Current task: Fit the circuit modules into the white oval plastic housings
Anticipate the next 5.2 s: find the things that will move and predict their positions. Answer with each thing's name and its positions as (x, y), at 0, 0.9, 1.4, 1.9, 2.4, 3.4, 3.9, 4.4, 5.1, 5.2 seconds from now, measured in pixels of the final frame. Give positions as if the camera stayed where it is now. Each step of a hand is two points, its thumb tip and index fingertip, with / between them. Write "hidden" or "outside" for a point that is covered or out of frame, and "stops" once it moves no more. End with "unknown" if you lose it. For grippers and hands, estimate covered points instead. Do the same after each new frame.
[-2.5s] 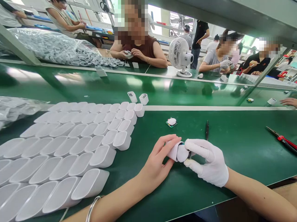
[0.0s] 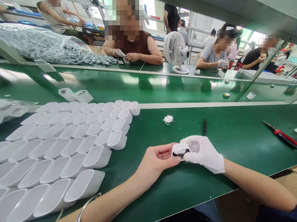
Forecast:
white oval plastic housing: (180, 150) (178, 144) (173, 141) stops
circuit module with white pad: (181, 154) (178, 144) (173, 140) stops
black tweezers: (205, 126) (199, 123) (189, 135) (186, 134) (186, 137) (187, 136) (190, 134) stops
left hand: (183, 158)/(183, 145) (179, 147)/(179, 146) (173, 141)/(173, 143) (173, 142)/(172, 141) stops
right hand: (180, 159)/(179, 147) (195, 132)/(194, 134) (196, 140)/(187, 132) (197, 135)/(189, 133) (198, 139)/(190, 138) (196, 133)/(189, 134) (201, 131)/(194, 132) (196, 133)/(191, 134) (200, 133)/(193, 132) (201, 132)/(194, 131)

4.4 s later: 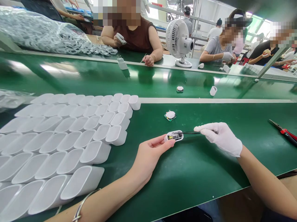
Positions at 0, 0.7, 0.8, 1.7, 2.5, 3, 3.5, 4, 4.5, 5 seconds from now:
white oval plastic housing: (175, 136) (177, 139) (176, 139) (176, 136) (113, 124) (116, 118) (166, 123) (148, 125) (159, 129) (166, 131)
circuit module with white pad: (175, 136) (177, 139) (177, 139) (176, 136) hidden hidden (167, 122) hidden (159, 128) (166, 130)
black tweezers: (193, 133) (194, 132) (193, 131) (193, 134) (137, 77) (167, 101) (206, 117) (195, 129) stops
circuit module with white pad: (180, 89) (180, 89) (180, 89) (180, 89) (134, 85) (167, 107) (183, 110) stops
left hand: (176, 140)/(175, 137) (176, 140)/(175, 137) (176, 140)/(175, 137) (174, 137)/(172, 135) (160, 135)/(165, 135) (161, 133)/(165, 134) (169, 134)/(169, 131) (167, 133)/(170, 133) (172, 137)/(173, 134) (173, 138)/(171, 134)
right hand: (200, 130)/(194, 131) (204, 131)/(197, 129) (205, 130)/(198, 129) (201, 135)/(193, 134) (135, 85)/(139, 78) (166, 109)/(169, 108) (209, 114)/(203, 113) (191, 130)/(188, 127) (192, 121)/(189, 124) (193, 121)/(190, 125)

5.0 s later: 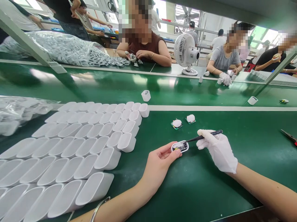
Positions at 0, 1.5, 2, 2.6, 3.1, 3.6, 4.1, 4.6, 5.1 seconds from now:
white oval plastic housing: (180, 147) (183, 174) (174, 165) (183, 112) (186, 97) stops
circuit module with white pad: (180, 147) hidden hidden (184, 111) (186, 94) stops
black tweezers: (203, 137) (214, 152) stops
circuit module with white pad: (191, 119) (191, 119) (191, 119) (191, 119) (197, 119) (198, 124) (199, 128) (174, 172) (173, 165)
white oval plastic housing: (126, 142) (126, 142) (126, 142) (130, 134) (162, 142) (178, 151) (175, 149) (173, 153) (173, 152)
right hand: (200, 130)/(197, 134) (192, 185)/(181, 153) (187, 172)/(182, 149) unknown

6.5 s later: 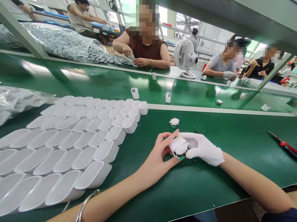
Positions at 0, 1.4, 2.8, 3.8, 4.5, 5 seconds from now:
black tweezers: (196, 132) (206, 142) (200, 135) hidden hidden hidden
circuit module with white pad: (181, 150) (173, 140) (174, 147) (174, 144) (175, 87) (175, 87)
white oval plastic housing: (178, 147) (173, 140) (173, 147) (173, 144) (172, 88) (172, 88)
circuit module with white pad: (219, 102) (219, 102) (219, 102) (219, 102) (158, 96) (142, 107)
left hand: (180, 158)/(180, 133) (172, 139)/(176, 138) (183, 150)/(181, 147) (176, 139)/(178, 140) (168, 157)/(175, 147) (169, 157)/(176, 147)
right hand: (185, 158)/(174, 136) (204, 142)/(214, 144) (193, 134)/(194, 136) (173, 147)/(168, 137) (157, 98)/(159, 92) (147, 118)/(140, 113)

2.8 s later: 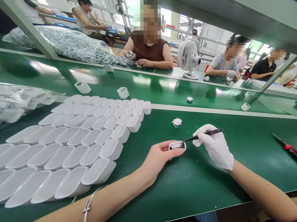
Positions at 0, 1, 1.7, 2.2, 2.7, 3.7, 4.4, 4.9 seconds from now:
circuit module with white pad: (178, 146) (178, 143) (179, 88) stops
white oval plastic housing: (177, 147) (176, 143) (177, 88) stops
circuit module with white pad: (177, 122) (177, 122) (177, 122) (177, 122) (173, 124) (178, 161) (190, 144) (188, 147)
white oval plastic housing: (147, 107) (147, 107) (147, 107) (143, 108) (153, 119) (167, 143) (175, 145) (172, 152)
circuit module with white pad: (189, 99) (189, 99) (162, 97) (149, 108) (171, 119) (186, 127) stops
left hand: (186, 150)/(183, 147) (179, 139)/(181, 140) (170, 156)/(177, 147) (171, 157)/(178, 147) (157, 142)/(164, 132) (171, 150)/(165, 137) (176, 149)/(180, 129) (176, 149)/(183, 141)
right hand: (196, 134)/(197, 136) (175, 147)/(170, 137) (160, 98)/(162, 92) (150, 117)/(144, 112) (170, 130)/(165, 124) (179, 173)/(178, 144) (192, 156)/(194, 136) unknown

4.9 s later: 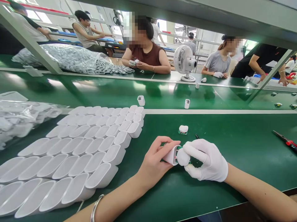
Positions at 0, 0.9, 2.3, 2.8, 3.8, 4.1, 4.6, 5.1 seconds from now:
black tweezers: (197, 137) (197, 137) (197, 137) (197, 137) (204, 131) (201, 135) (200, 135) (199, 137)
circuit module with white pad: (186, 149) (184, 154) (181, 153) (184, 147) (175, 140) (177, 141) stops
white oval plastic housing: (171, 155) (181, 151) (181, 148) (183, 146) (174, 140) (176, 141) (177, 142) (178, 142)
left hand: (174, 152)/(180, 144) (186, 164)/(184, 138) (185, 160)/(183, 139) (184, 150)/(185, 142) (173, 139)/(177, 141) (176, 140)/(179, 141) (178, 142)/(179, 143) (179, 143)/(180, 143)

